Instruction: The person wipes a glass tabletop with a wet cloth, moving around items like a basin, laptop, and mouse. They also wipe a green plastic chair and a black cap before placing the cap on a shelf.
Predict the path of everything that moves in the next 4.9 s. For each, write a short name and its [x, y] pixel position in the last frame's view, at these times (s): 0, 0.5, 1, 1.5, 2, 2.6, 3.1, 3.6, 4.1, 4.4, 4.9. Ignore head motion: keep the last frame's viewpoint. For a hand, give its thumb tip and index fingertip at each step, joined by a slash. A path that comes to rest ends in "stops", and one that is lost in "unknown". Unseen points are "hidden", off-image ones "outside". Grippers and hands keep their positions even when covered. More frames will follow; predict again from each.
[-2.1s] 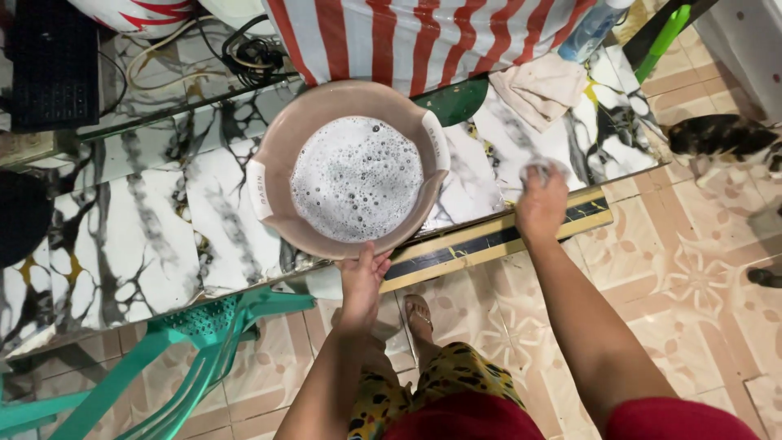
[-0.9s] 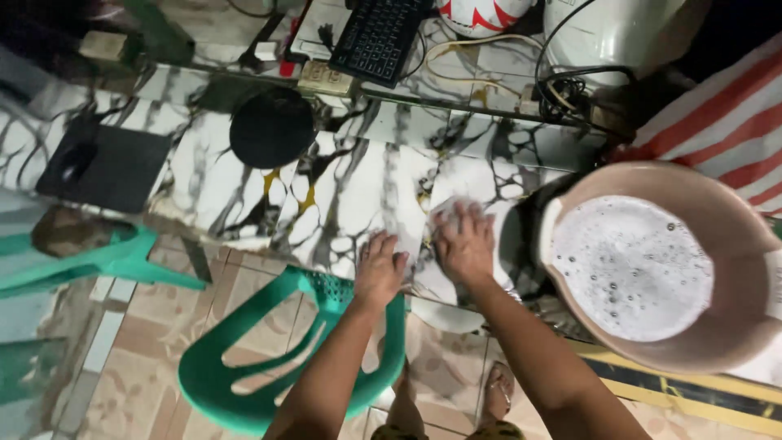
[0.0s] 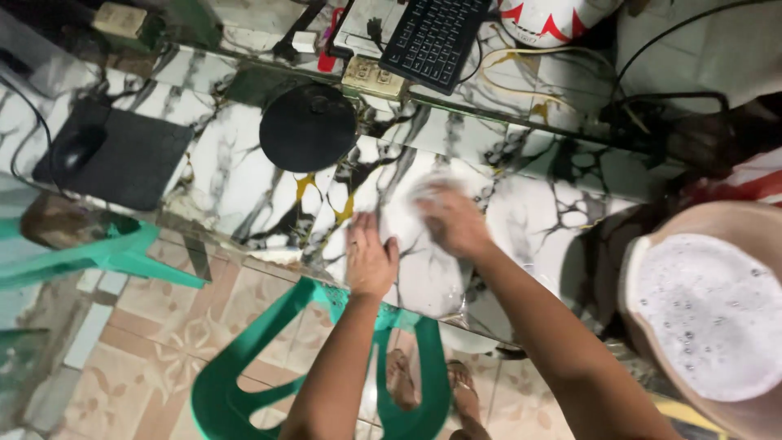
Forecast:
wet white wiping cloth: [437, 198] [493, 108] [342, 186] [357, 142] [423, 175] [404, 259] [402, 262] [461, 252] [597, 140] [461, 167] [459, 201]
left hand: [393, 240]/[370, 213] [399, 220]/[365, 202] [374, 228]/[335, 221] [309, 274]/[324, 254] [322, 285]/[342, 263] [339, 296]/[363, 273] [359, 277]/[380, 264] [436, 247]/[420, 236] [454, 240]/[419, 218] [456, 245]/[420, 222] [424, 256]/[399, 243]
right hand: [428, 221]/[416, 203] [479, 116]/[483, 98] [346, 204]/[335, 196] [352, 156]/[343, 141] [426, 176]/[419, 159] [402, 267]/[392, 247] [399, 275]/[389, 262] [456, 284]/[446, 271] [573, 140]/[587, 118] [449, 183]/[447, 167] [445, 208]/[437, 191]

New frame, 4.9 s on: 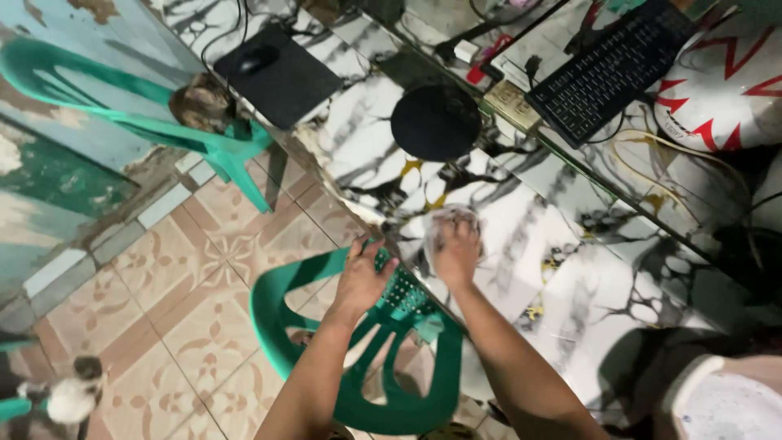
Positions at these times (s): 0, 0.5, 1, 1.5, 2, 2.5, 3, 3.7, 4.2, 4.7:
wet white wiping cloth: [452, 235] [396, 186] [408, 163] [335, 73] [352, 81] [322, 80] [344, 138] [377, 218] [385, 215] [314, 124]
left hand: [395, 262]/[380, 240] [294, 216]/[297, 199] [274, 160]/[284, 149] [284, 91]/[294, 77] [285, 71]/[296, 62] [282, 52]/[296, 49] [283, 81]/[298, 68] [299, 151]/[323, 137] [296, 163]/[319, 144] [229, 123]/[240, 107]
right hand: [436, 234]/[438, 215] [386, 194]/[394, 180] [419, 161]/[437, 153] [325, 92]/[331, 76] [346, 95]/[360, 80] [306, 94]/[327, 83] [336, 139]/[357, 134] [371, 207]/[387, 214] [381, 217]/[400, 211] [307, 135]/[322, 124]

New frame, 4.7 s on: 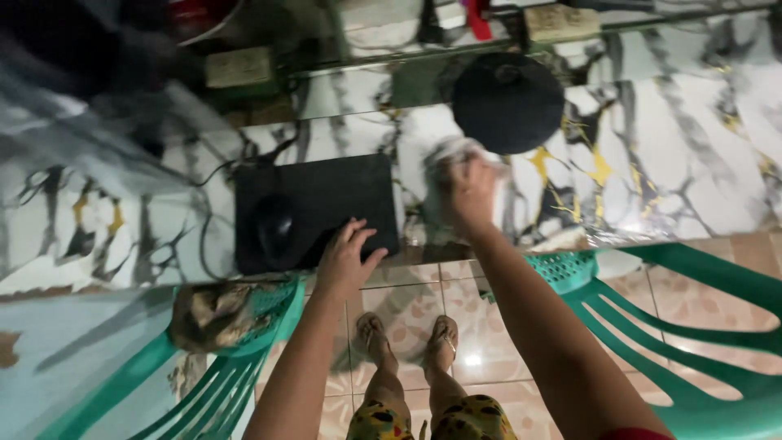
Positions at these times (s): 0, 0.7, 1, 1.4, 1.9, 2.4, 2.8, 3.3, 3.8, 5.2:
wet white wiping cloth: [462, 165] [502, 192] stops
black rectangular mouse pad: [316, 213] [326, 231] [347, 218] [347, 216] [330, 213] [295, 127] [308, 94] [290, 136] stops
black wired headphones: hidden [112, 64] [112, 64] [112, 64] [112, 64] [112, 64] [112, 64] [119, 78] [173, 73] outside
left hand: [382, 250]/[368, 227] [267, 236]/[255, 234] [311, 227]/[302, 213] [319, 220]/[296, 198] [312, 210]/[306, 202] [296, 152]/[287, 142] [326, 154]/[328, 157] [88, 158]/outside [141, 128]/[92, 93] outside
right hand: [441, 186]/[446, 163] [390, 231]/[412, 215] [396, 218]/[425, 196] [379, 212]/[397, 207] [330, 226]/[346, 203] [322, 163]/[300, 121] [335, 116]/[306, 93] [134, 146]/[169, 28] [182, 117]/[202, 42] outside

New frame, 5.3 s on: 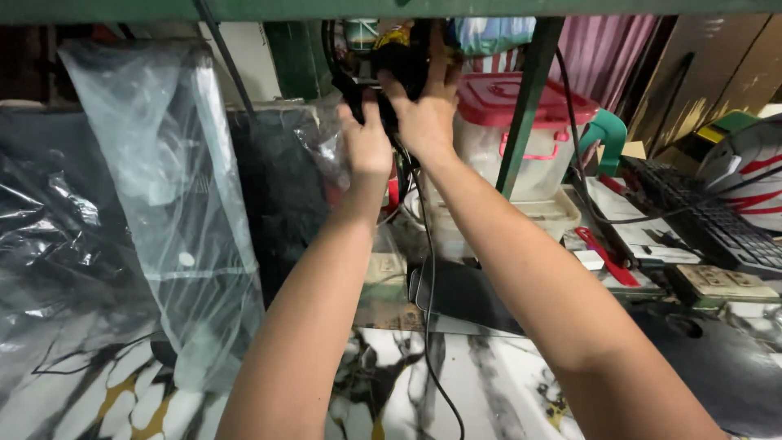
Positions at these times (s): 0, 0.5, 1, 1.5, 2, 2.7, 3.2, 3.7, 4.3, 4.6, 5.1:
plastic-covered computer monitor: [169, 205] [169, 205] [169, 205] [169, 205] [169, 205] [169, 205] [169, 205] [169, 205] [169, 205] [264, 247] [304, 221]
left hand: [368, 95]/[349, 94] [372, 98]/[350, 84] [371, 94]/[344, 75] [361, 94]/[349, 82] [370, 96]/[353, 76] [356, 300]/[334, 270] [354, 162]/[353, 163] [345, 179]/[308, 140] [299, 282]/[243, 253] [313, 332]/[218, 305] [328, 313]/[246, 287]
right hand: [382, 79]/[442, 26] [377, 87]/[440, 27] [369, 80]/[425, 23] [371, 80]/[409, 21] [369, 76]/[427, 21] outside [492, 231]/[500, 230] [419, 213]/[413, 199] [477, 288]/[473, 279] [345, 366]/[359, 333] [336, 295]/[346, 280]

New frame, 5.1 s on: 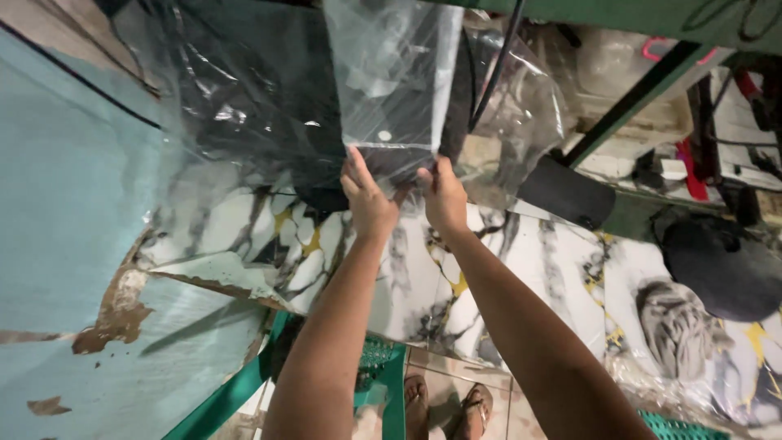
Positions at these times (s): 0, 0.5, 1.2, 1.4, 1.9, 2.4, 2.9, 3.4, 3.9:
wet white wiping cloth: [678, 328] [678, 328] [678, 328] [678, 328] [649, 214] [543, 178] [445, 254] [659, 315] [586, 310]
plastic-covered computer monitor: [391, 92] [364, 104] [368, 88] [365, 94] stops
left hand: [412, 187]/[347, 151] [413, 172]/[348, 137] [430, 178]/[363, 140] [464, 222]/[426, 187] [507, 188]/[506, 161] [497, 165]/[494, 153] [452, 210]/[451, 203] [489, 282]/[479, 248] [477, 287]/[476, 262]
right hand: [421, 172]/[431, 160] [418, 218]/[433, 188] [447, 224]/[453, 205] [577, 273]/[595, 261] [612, 238]/[633, 214] [513, 211]/[523, 190] [405, 282]/[402, 253] [609, 321]/[636, 302] [547, 324]/[558, 304]

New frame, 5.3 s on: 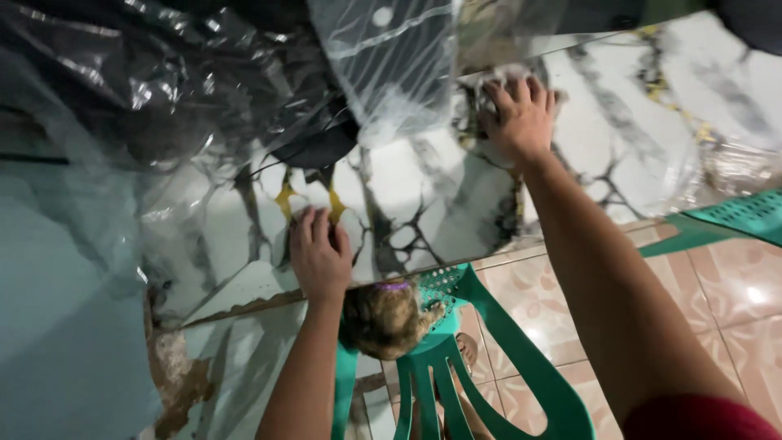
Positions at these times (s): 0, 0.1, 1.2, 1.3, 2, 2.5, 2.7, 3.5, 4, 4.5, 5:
wet white wiping cloth: [513, 108] [500, 84] [269, 222] [266, 221] [259, 267] [216, 266] [220, 304] [400, 262] [399, 271] [458, 244] [486, 215]
left hand: [339, 223]/[324, 208] [337, 220]/[325, 207] [332, 307]/[329, 301] [330, 309]/[327, 302] [209, 334]/[222, 312] [222, 341]/[223, 321] [213, 356]/[213, 331] [362, 251]/[351, 228] [370, 258]/[364, 232] [372, 252]/[362, 232] [366, 248]/[358, 233]
right hand: [483, 112]/[491, 83] [468, 102]/[467, 74] [272, 236]/[259, 210] [268, 235]/[259, 211] [278, 301]/[278, 294] [239, 264]/[223, 251] [239, 313]/[227, 303] [405, 268]/[394, 244] [392, 282]/[393, 253] [446, 244]/[457, 216] [460, 199]/[480, 178]

